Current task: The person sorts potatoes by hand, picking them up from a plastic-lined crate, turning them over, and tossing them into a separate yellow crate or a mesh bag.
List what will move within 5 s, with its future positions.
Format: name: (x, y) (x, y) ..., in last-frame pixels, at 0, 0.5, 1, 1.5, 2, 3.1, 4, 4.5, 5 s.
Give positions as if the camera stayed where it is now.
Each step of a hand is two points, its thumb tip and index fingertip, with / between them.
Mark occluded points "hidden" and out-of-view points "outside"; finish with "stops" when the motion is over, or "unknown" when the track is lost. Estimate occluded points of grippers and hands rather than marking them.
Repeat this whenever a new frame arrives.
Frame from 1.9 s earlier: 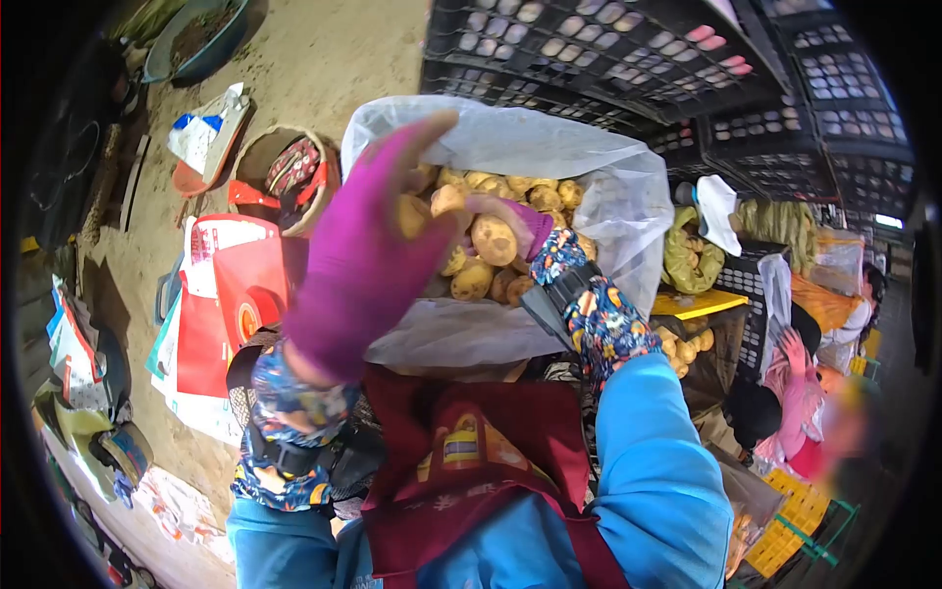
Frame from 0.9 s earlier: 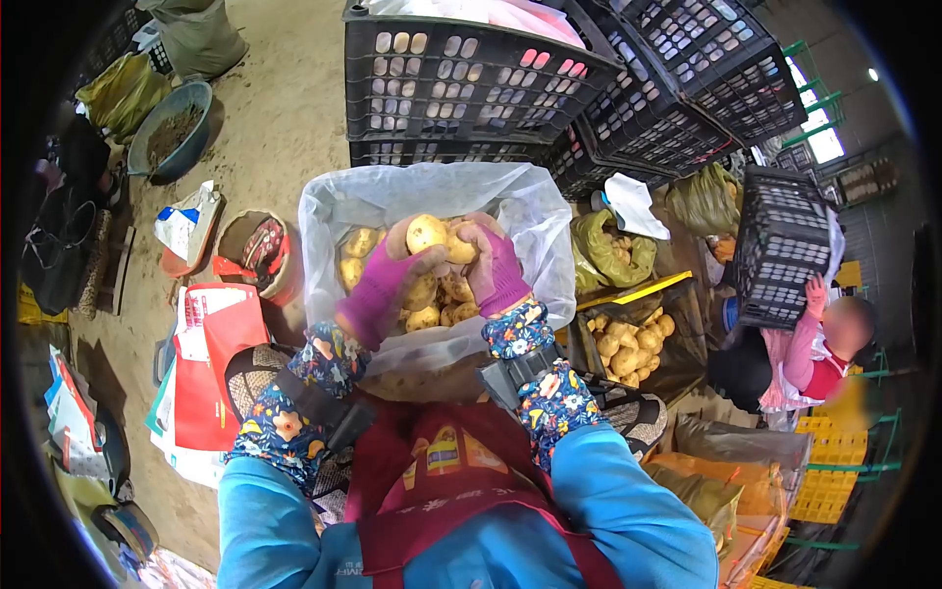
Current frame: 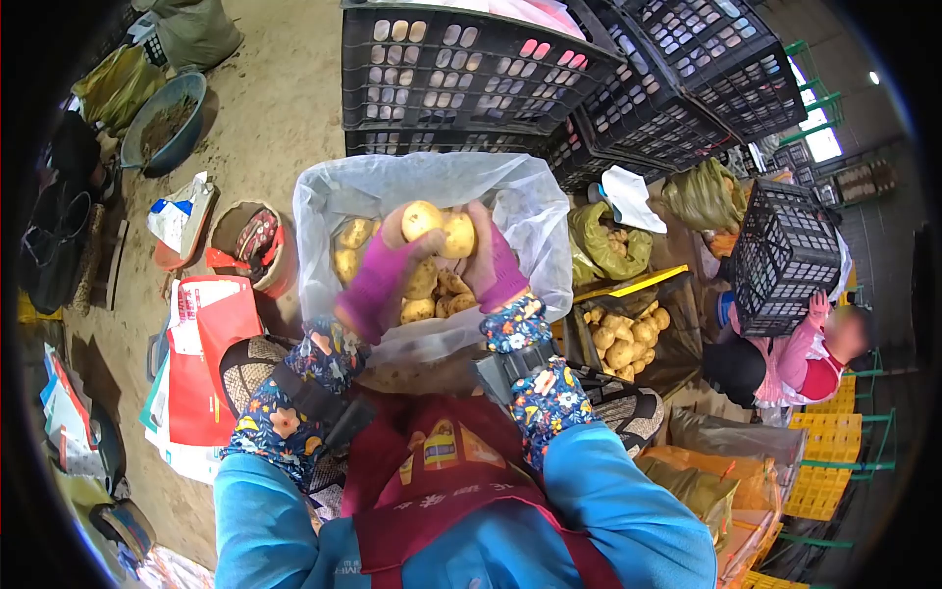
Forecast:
pair of small yellow potatoes: (422, 222) (415, 225) (417, 231) (418, 240) (690, 362) (837, 497) hidden hidden hidden
small yellow potato: (456, 234) (451, 235) (459, 234) (689, 322) hidden hidden hidden hidden hidden
left hand: (435, 235)/(432, 209) (429, 251)/(439, 234) (419, 228)/(439, 237) (420, 207)/(435, 218) (686, 367)/(706, 328) (684, 241)/(669, 218) (362, 177)/(370, 168) (368, 156)/(381, 156) (469, 235)/(473, 228)
right hand: (456, 229)/(458, 211) (438, 238)/(448, 204) (450, 221)/(451, 207) (704, 314)/(694, 304) (703, 370)/(692, 346) (835, 501)/(839, 505) (493, 254)/(495, 242) (466, 239)/(469, 219) (491, 232)/(481, 218)

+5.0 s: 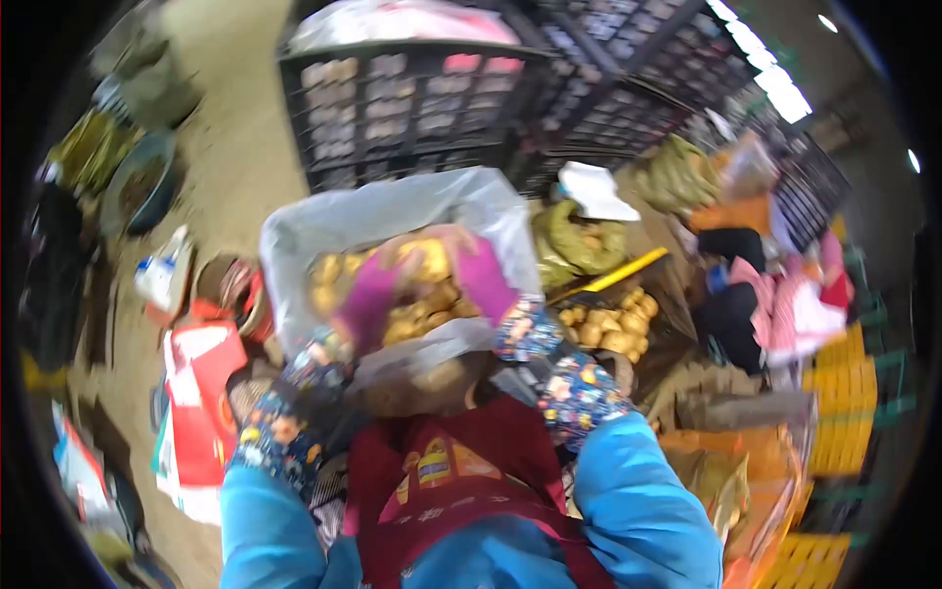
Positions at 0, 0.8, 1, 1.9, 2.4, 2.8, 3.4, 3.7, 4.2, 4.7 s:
smooth oval yellow potato: (425, 259) (416, 248) (406, 236) (513, 241) hidden hidden hidden hidden hidden hidden
speckled yellow potato: hidden hidden hidden hidden hidden hidden hidden (436, 251) (406, 265) (406, 255)
left hand: (412, 252)/(420, 245) (410, 272)/(407, 231) (406, 255)/(392, 211) (369, 227)/(387, 213) (338, 210)/(366, 212) (306, 204)/(341, 204) (289, 187)/(330, 192) (333, 208)/(358, 217) (416, 284)/(394, 234) (387, 250)/(396, 224)
right hand: (439, 247)/(430, 235) (424, 268)/(432, 217) (454, 223)/(438, 217) (501, 272)/(514, 224) (638, 316)/(645, 307) (527, 231)/(523, 212) (459, 283)/(460, 267) (437, 270)/(432, 240) (415, 262)/(427, 227) (406, 259)/(414, 228)

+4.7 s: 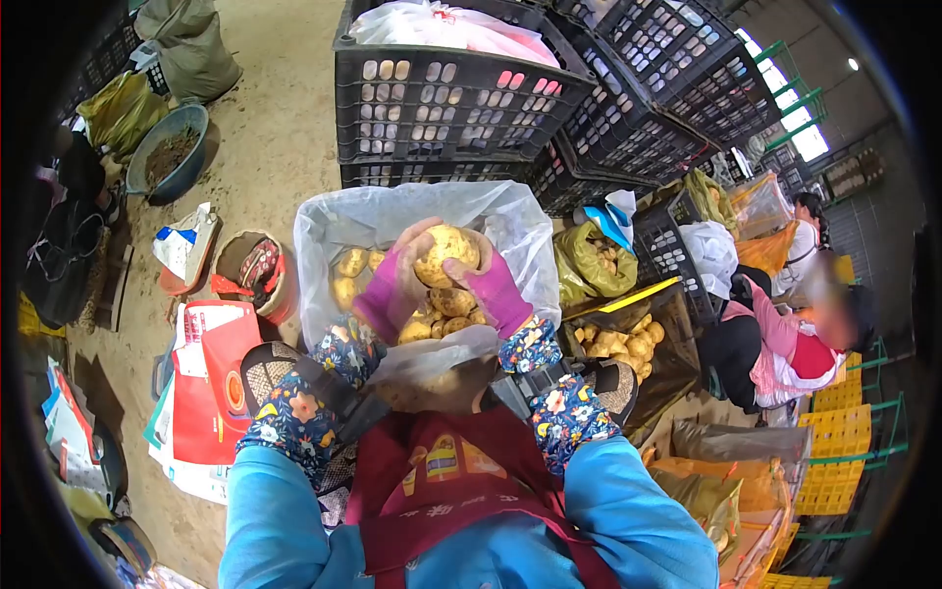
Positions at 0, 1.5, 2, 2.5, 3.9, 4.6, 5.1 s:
speckled yellow potato: (445, 256) (558, 254) hidden hidden hidden hidden hidden
large blemished potato: (504, 313) (504, 313) (504, 313) hidden (437, 253) (466, 258) (459, 253)
left hand: (428, 249)/(437, 225) (432, 247)/(434, 216) (388, 225)/(405, 226) (374, 197)/(401, 205) (461, 280)/(464, 250) (459, 275)/(467, 246) (444, 253)/(456, 232)
right hand: (446, 260)/(453, 232) (572, 260)/(561, 234) (652, 353)/(664, 352) (484, 306)/(479, 293) (462, 252)/(467, 226) (487, 268)/(471, 247) (468, 266)/(472, 241)

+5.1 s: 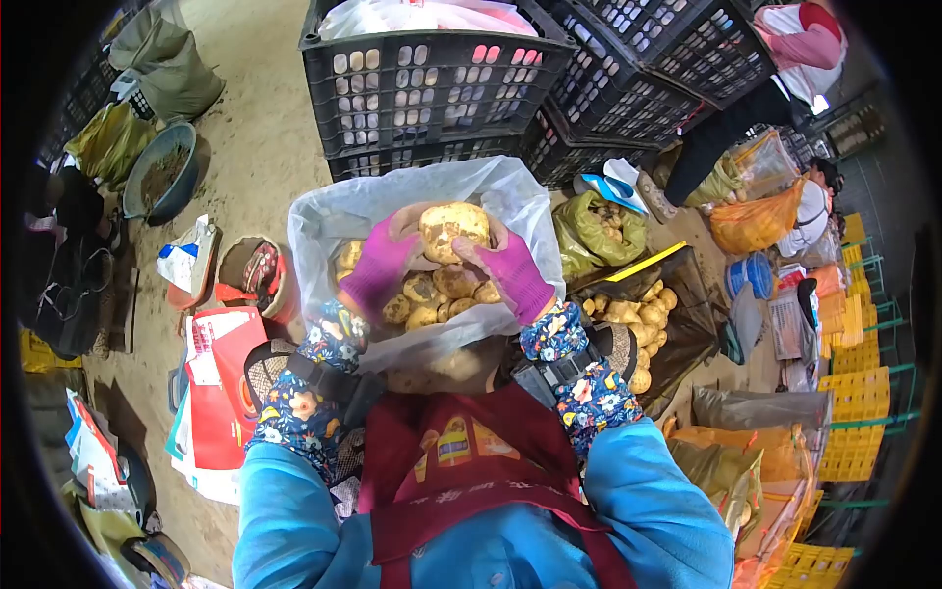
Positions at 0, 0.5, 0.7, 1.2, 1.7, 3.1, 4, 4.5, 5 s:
large blemished potato: (453, 233) (461, 255) (584, 276) (751, 538) (767, 534) hidden hidden hidden hidden
large oval yellow potato: hidden hidden hidden hidden hidden (449, 278) (435, 233) (440, 231) (445, 226)
left hand: (429, 234)/(441, 211) (444, 255)/(442, 225) (414, 221)/(419, 215) (401, 227)/(406, 222) (398, 224)/(402, 222) (340, 190)/(356, 189) (454, 256)/(436, 215) (452, 250)/(434, 212) (452, 246)/(432, 196)
right hand: (455, 245)/(460, 219) (444, 276)/(452, 238) (559, 298)/(573, 248) (746, 525)/(762, 523) (768, 542)/(771, 524) (450, 290)/(459, 278) (450, 224)/(443, 216) (465, 206)/(452, 214) (468, 207)/(440, 216)

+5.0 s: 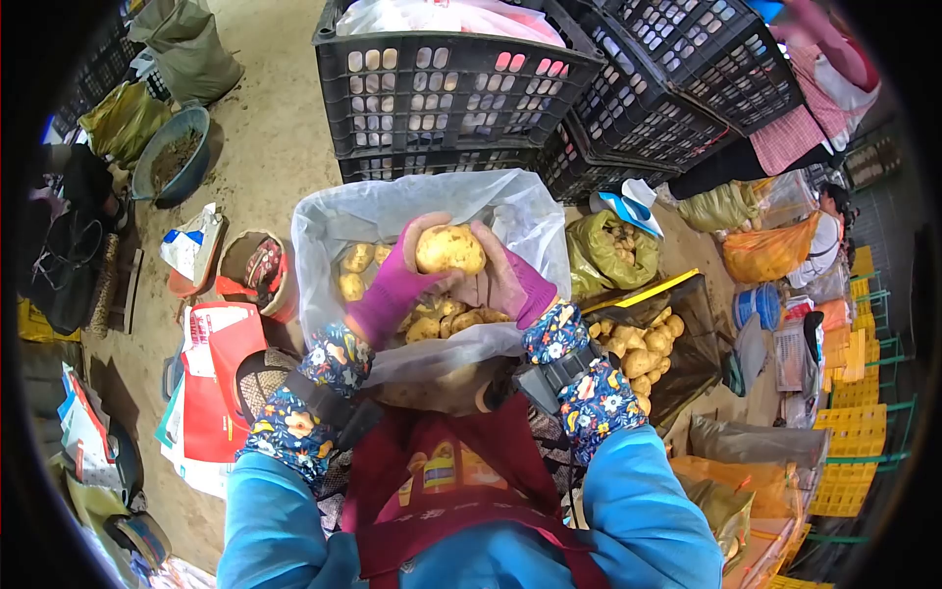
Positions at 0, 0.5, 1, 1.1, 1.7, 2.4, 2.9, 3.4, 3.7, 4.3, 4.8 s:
left hand: (457, 270)/(440, 214) (437, 248)/(439, 214) (452, 269)/(437, 215) (452, 274)/(434, 214) (435, 276)/(419, 222) (408, 248)/(414, 220) (408, 247)/(423, 224) (408, 258)/(412, 237) (405, 248)/(424, 237) (426, 270)/(413, 220) (436, 279)/(434, 227)
right hand: (478, 229)/(448, 235) (457, 243)/(476, 200) (487, 215)/(472, 204) (491, 215)/(474, 204) (483, 220)/(474, 210) (454, 267)/(456, 220) (478, 232)/(456, 220) (488, 225)/(455, 223) (466, 233)/(451, 221) (453, 267)/(453, 224) (465, 238)/(456, 212)

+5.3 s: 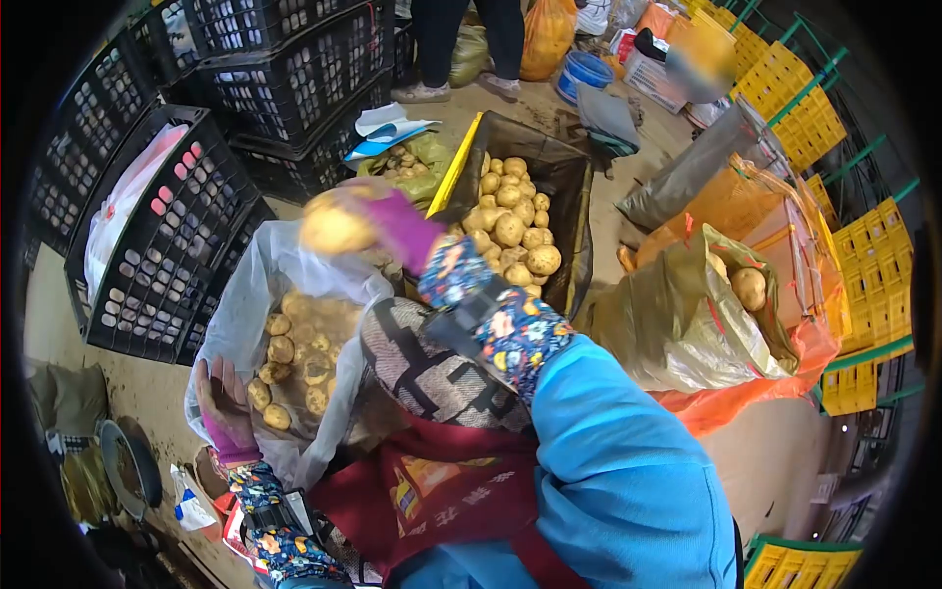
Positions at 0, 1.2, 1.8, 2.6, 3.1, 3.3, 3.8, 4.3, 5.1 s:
left hand: (197, 380)/(202, 359) (162, 434)/(179, 404) (147, 412)/(165, 387) (255, 379)/(229, 356) (228, 376)/(216, 356) (232, 378)/(207, 353) (238, 383)/(201, 348) (228, 383)/(200, 353) (243, 384)/(211, 354)
right hand: (343, 211)/(341, 199) (255, 287)/(257, 276) (371, 332)/(360, 319) (227, 361)/(227, 336) (230, 322)/(230, 319) (220, 333)/(228, 336) (207, 346)/(215, 342) (211, 328)/(218, 336) (219, 338)/(222, 334)

